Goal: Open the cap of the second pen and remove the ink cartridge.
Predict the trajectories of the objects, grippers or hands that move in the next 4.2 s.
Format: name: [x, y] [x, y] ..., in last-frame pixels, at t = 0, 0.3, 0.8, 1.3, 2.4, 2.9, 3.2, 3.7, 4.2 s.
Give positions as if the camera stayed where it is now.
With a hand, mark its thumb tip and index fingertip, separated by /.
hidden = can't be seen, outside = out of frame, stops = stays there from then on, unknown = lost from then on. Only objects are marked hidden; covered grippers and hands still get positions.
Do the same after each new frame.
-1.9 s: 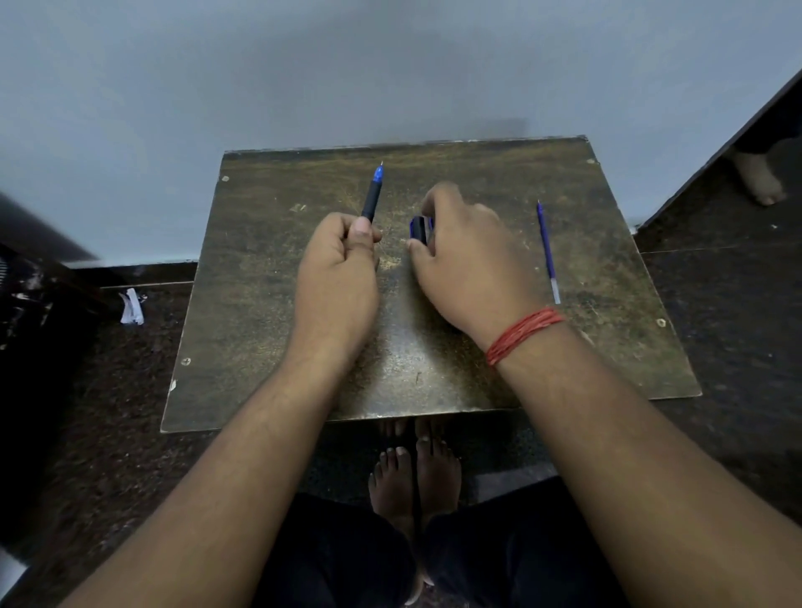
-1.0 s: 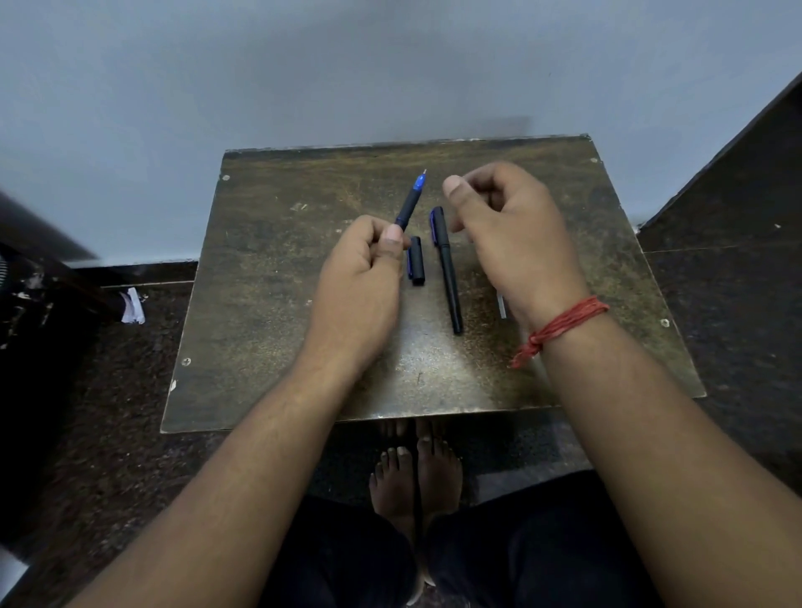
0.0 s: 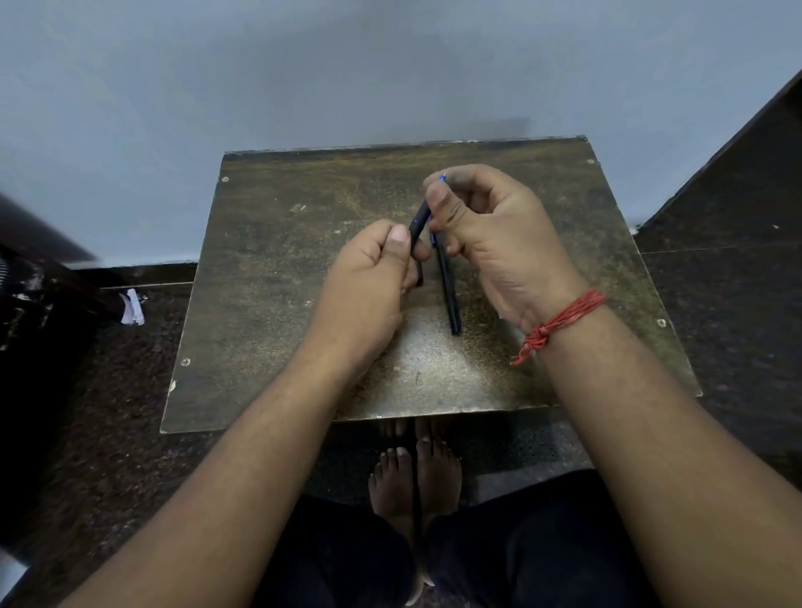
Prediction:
black pen grip with blue tip: [429, 204] [432, 206] [431, 208] [433, 210] [435, 205] [437, 206] [437, 206] [440, 205] [451, 197]
right hand: [424, 189]/[428, 188] [428, 211]/[432, 200] [422, 208]/[436, 192] [425, 206]/[432, 206] [426, 209]/[430, 205] [432, 207]/[428, 202] [435, 205]/[433, 193] [450, 219]/[433, 189] [453, 201]/[446, 186]

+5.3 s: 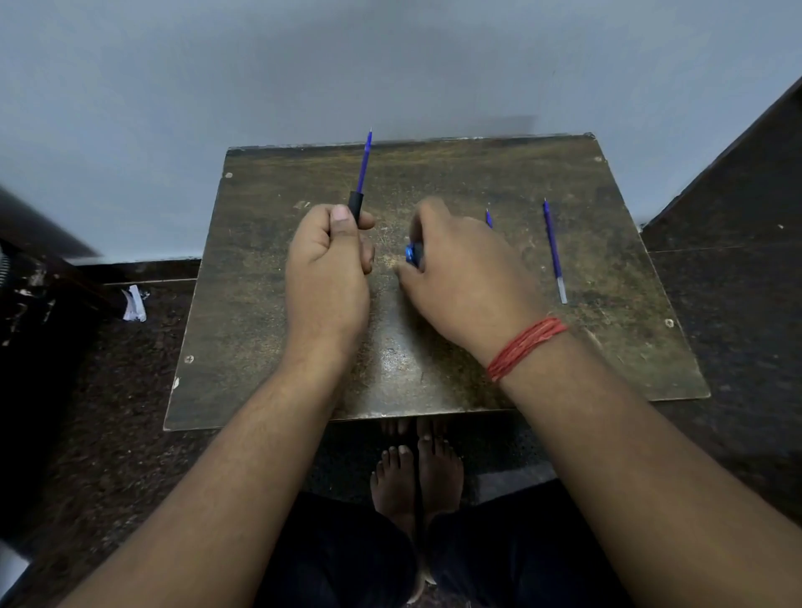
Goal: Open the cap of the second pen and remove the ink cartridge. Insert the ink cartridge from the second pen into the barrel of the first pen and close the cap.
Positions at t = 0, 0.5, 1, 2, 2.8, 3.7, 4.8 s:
black pen barrel: [355, 208] [357, 208] [401, 224] [418, 235] [415, 234] [407, 228] [417, 240]
black pen grip with blue tip: [412, 255] [412, 282] [412, 308] stops
blue ink cartridge: [363, 169] [365, 169] [432, 186] [581, 189] [575, 249] hidden hidden
blue ink cartridge: [489, 219] [489, 219] [489, 219] [489, 219] [489, 219] [500, 261] [487, 193]
left hand: [337, 205]/[371, 224] [339, 206]/[372, 225] [387, 219]/[405, 255] [402, 232]/[417, 262] [400, 230]/[415, 262] [389, 225]/[414, 251] [398, 236]/[415, 265]
right hand: [396, 255]/[414, 231] [385, 260]/[404, 250] [420, 201]/[422, 215] [582, 149]/[565, 166] [562, 211]/[567, 214] [496, 239]/[516, 256] [490, 183]/[500, 183]

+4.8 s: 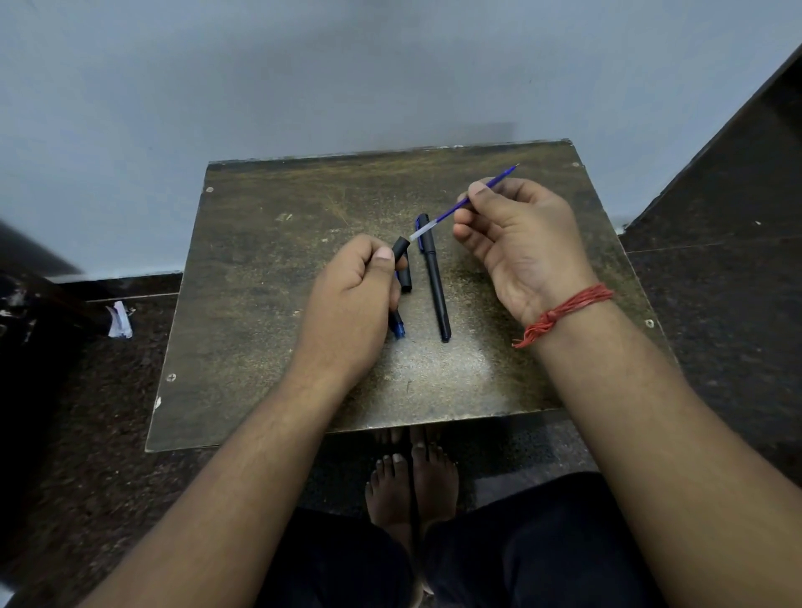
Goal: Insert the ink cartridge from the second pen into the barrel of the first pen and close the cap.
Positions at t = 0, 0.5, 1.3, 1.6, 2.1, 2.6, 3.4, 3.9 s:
black pen barrel: [399, 249] [398, 248] [345, 226] [345, 225] [342, 223] [402, 246] [404, 250] [396, 246]
black pen grip with blue tip: [396, 322] [396, 322] [396, 322] [395, 297] [394, 255] [481, 176] [440, 196] [416, 212]
blue ink cartridge: [464, 202] [424, 211] [357, 195] [356, 194] [353, 191] [424, 216] [416, 230] hidden
left hand: [379, 247]/[397, 274] [380, 245]/[393, 280] [329, 224]/[358, 245] [329, 226]/[355, 247] [324, 222]/[354, 243] [385, 245]/[400, 275] [389, 246]/[407, 279] [382, 244]/[399, 273]
right hand: [469, 192]/[478, 191] [407, 231]/[410, 220] [398, 241]/[407, 243] [368, 292]/[373, 275] [390, 261]/[390, 244] [490, 169]/[496, 163] [441, 194]/[445, 177] [413, 218]/[408, 208]

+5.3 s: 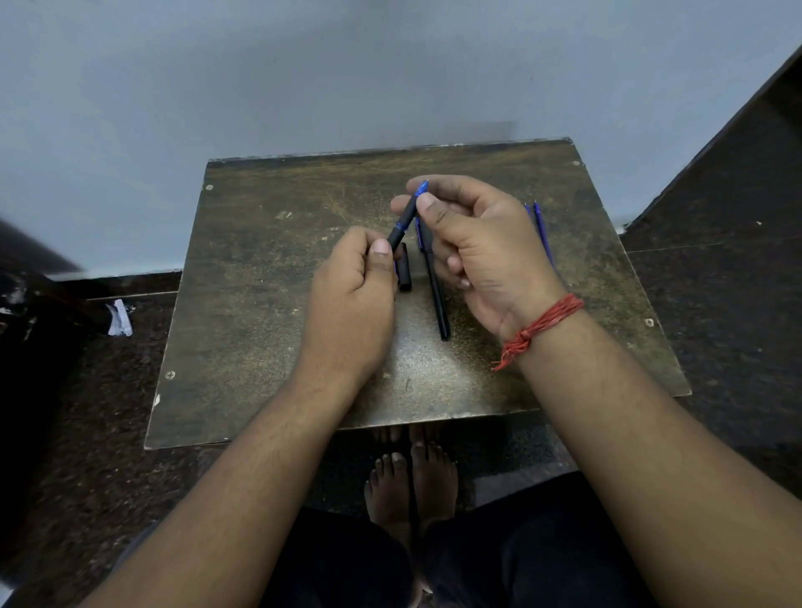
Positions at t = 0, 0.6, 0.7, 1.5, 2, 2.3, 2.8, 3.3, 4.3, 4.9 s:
black pen barrel: [393, 239] [394, 239] [396, 241] [398, 242] [399, 241] [400, 243] [401, 239] [398, 244] [352, 229] [405, 247]
black pen grip with blue tip: [411, 208] [413, 207] [416, 210] [416, 213] [417, 214] [417, 213] [417, 212] [422, 214] [366, 192] [427, 217]
black pen cap with blue clip: [402, 268] [402, 268] [402, 268] [402, 268] [402, 268] [402, 268] [402, 268] [402, 268] [394, 226] [474, 174]
left hand: [381, 239]/[392, 265] [382, 240]/[394, 270] [385, 242]/[398, 271] [384, 240]/[398, 273] [386, 241]/[399, 274] [387, 242]/[399, 276] [389, 239]/[401, 270] [398, 243]/[402, 255] [340, 222]/[357, 247] [394, 246]/[403, 273]
right hand: [422, 204]/[415, 195] [421, 209]/[416, 194] [414, 207]/[416, 196] [415, 205]/[418, 202] [418, 202]/[431, 207] [422, 215]/[416, 203] [423, 209]/[407, 203] [422, 206]/[425, 210] [393, 237]/[391, 228] [464, 178]/[472, 156]

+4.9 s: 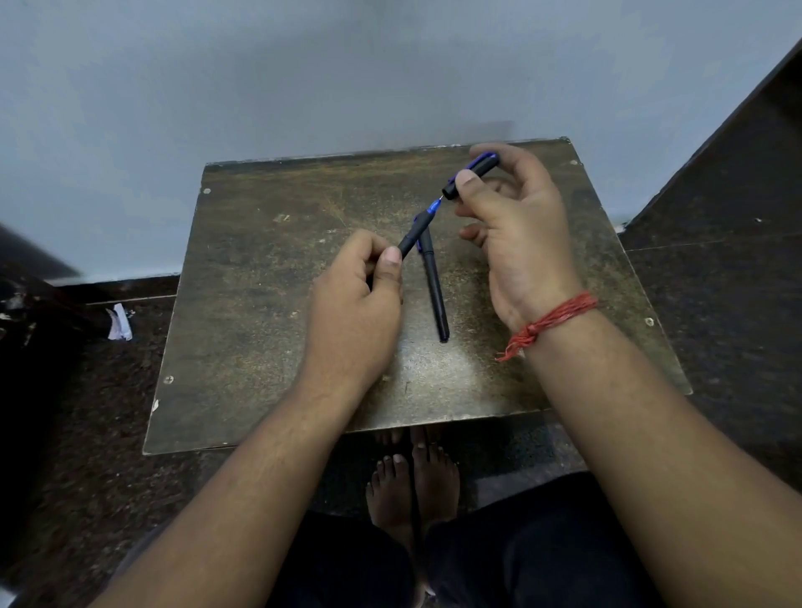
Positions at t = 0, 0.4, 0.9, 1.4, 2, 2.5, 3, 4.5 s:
black pen barrel: [402, 249] [392, 246] [387, 244] [390, 257] [393, 267] [385, 274] [345, 275] hidden
black pen cap with blue clip: [471, 176] [416, 204] [407, 203] [395, 221] [387, 238] [373, 242] [328, 244] hidden
blue ink cartridge: [538, 230] [538, 230] [538, 230] [538, 230] [538, 230] [538, 230] [538, 230] [429, 257]
blue ink cartridge: [526, 216] [526, 216] [526, 216] [526, 216] [526, 216] [526, 216] [526, 216] [428, 245]
black capped pen: [432, 278] [432, 278] [432, 278] [432, 278] [432, 278] [390, 239] [344, 240] [361, 283]
left hand: [392, 248]/[401, 275] [382, 248]/[390, 270] [378, 249]/[387, 269] [399, 257]/[394, 271] [401, 251]/[384, 256] [328, 234]/[288, 193] [305, 234]/[270, 197] [367, 252]/[326, 198]
right hand: [461, 179]/[469, 157] [404, 213]/[413, 184] [398, 211]/[405, 177] [425, 197]/[430, 167] [446, 211]/[448, 203] [383, 290]/[399, 250] [341, 284]/[355, 249] [443, 244]/[455, 238]

